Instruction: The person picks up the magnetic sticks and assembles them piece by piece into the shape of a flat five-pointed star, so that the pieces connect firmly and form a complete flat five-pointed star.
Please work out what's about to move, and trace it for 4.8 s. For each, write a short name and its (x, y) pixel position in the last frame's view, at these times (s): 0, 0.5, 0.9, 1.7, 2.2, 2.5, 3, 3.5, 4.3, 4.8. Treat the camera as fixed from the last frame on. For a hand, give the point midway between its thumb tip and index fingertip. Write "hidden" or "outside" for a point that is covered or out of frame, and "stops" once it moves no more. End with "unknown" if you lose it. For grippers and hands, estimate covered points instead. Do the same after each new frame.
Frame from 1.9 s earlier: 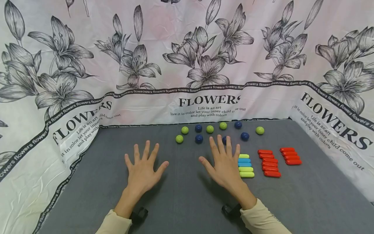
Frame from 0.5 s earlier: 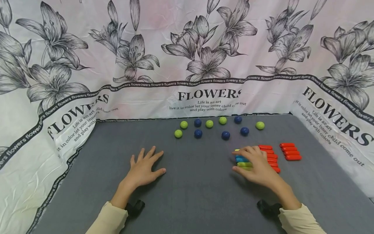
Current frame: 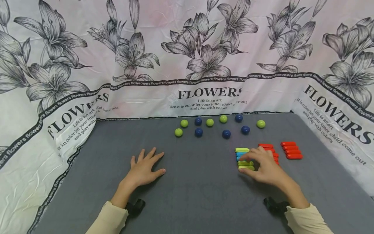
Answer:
right hand: (242, 166) (245, 170) (246, 170) (247, 169) (246, 170) (246, 170) (248, 161) (259, 139) (268, 135) (267, 135)

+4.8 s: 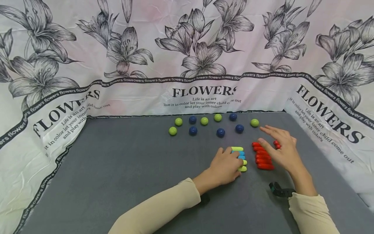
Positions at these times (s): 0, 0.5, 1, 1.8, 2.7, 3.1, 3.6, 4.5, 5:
yellow-green magnetic stick: (241, 169) (228, 175) (186, 167) (163, 160) (165, 158) (168, 157) stops
dark blue magnetic ball: (193, 131) (193, 131) (193, 131) (193, 131) (193, 132) (181, 147) (179, 153) (176, 155) (174, 153)
left hand: (243, 171) (229, 175) (191, 167) (168, 160) (171, 159) (173, 159) stops
right hand: (261, 134) (261, 135) (251, 140) (209, 143) (192, 131) (182, 147) (180, 153) (201, 151) (227, 153)

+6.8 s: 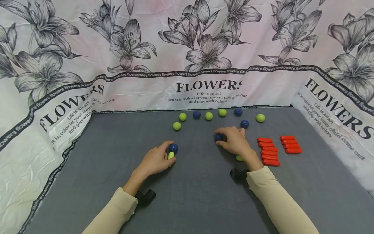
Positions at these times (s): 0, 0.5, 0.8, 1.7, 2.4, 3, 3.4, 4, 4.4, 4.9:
yellow-green magnetic stick: (171, 156) (174, 158) (176, 156) (176, 158) (180, 158) (180, 160) (180, 160) (180, 160) stops
dark blue magnetic ball: (219, 138) (193, 160) (186, 165) (178, 170) (179, 170) (183, 170) (183, 170) (183, 171) (185, 168) (185, 168)
left hand: (178, 150) (178, 148) (180, 146) (178, 147) (182, 156) (184, 164) (184, 162) (184, 159) (182, 162) (182, 159)
right hand: (217, 137) (194, 160) (188, 165) (185, 167) (186, 166) (185, 171) (185, 171) (184, 170) stops

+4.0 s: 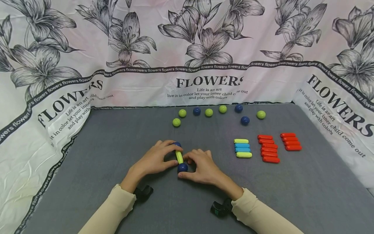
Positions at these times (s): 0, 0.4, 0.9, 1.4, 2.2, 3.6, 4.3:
yellow-green magnetic stick: (179, 157) (177, 158) (177, 157) (177, 157) (178, 156) (176, 153) (175, 149)
dark blue magnetic ball: (182, 168) (185, 165) (185, 165) (185, 166) (185, 167) (179, 166) (175, 162)
left hand: (183, 156) (182, 159) (182, 156) (182, 155) (180, 150) (185, 167) (181, 163)
right hand: (183, 167) (184, 166) (183, 164) (184, 167) (185, 169) (196, 160) (236, 152)

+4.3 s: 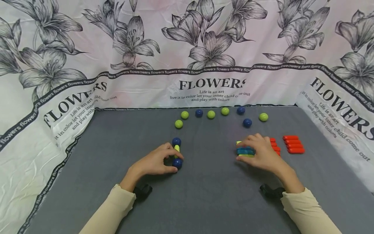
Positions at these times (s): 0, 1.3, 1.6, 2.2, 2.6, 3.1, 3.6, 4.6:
yellow-green magnetic stick: (246, 156) (240, 157) (215, 161) (187, 167) (186, 168) (185, 169) (185, 172) (185, 172)
right hand: (238, 154) (238, 159) (215, 164) (188, 170) (186, 172) (186, 171) (187, 175) (188, 176)

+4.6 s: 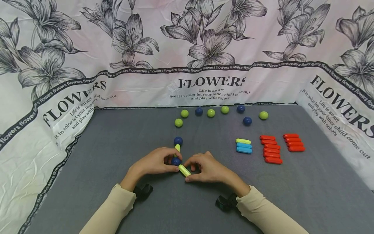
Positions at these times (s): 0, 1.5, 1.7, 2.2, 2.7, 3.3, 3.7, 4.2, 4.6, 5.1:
dark blue magnetic ball: (178, 141) (176, 141) (175, 141) (174, 141) (174, 141) (174, 141) (173, 140) (172, 138) (171, 137) (176, 137)
dark blue magnetic ball: (176, 162) (174, 161) (172, 161) (172, 162) (172, 162) (171, 163) (171, 161) (171, 158) stops
yellow-green magnetic stick: (185, 171) (183, 170) (181, 171) (181, 172) (181, 171) (181, 171) (183, 166) (183, 162) stops
lime green magnetic ball: (179, 123) (179, 123) (179, 123) (179, 123) (179, 124) (186, 141) (193, 158) (194, 165) stops
right hand: (187, 175) (204, 143) (199, 137) (184, 124) (180, 124) (187, 141) (194, 158) (196, 165) (195, 165) (193, 167)

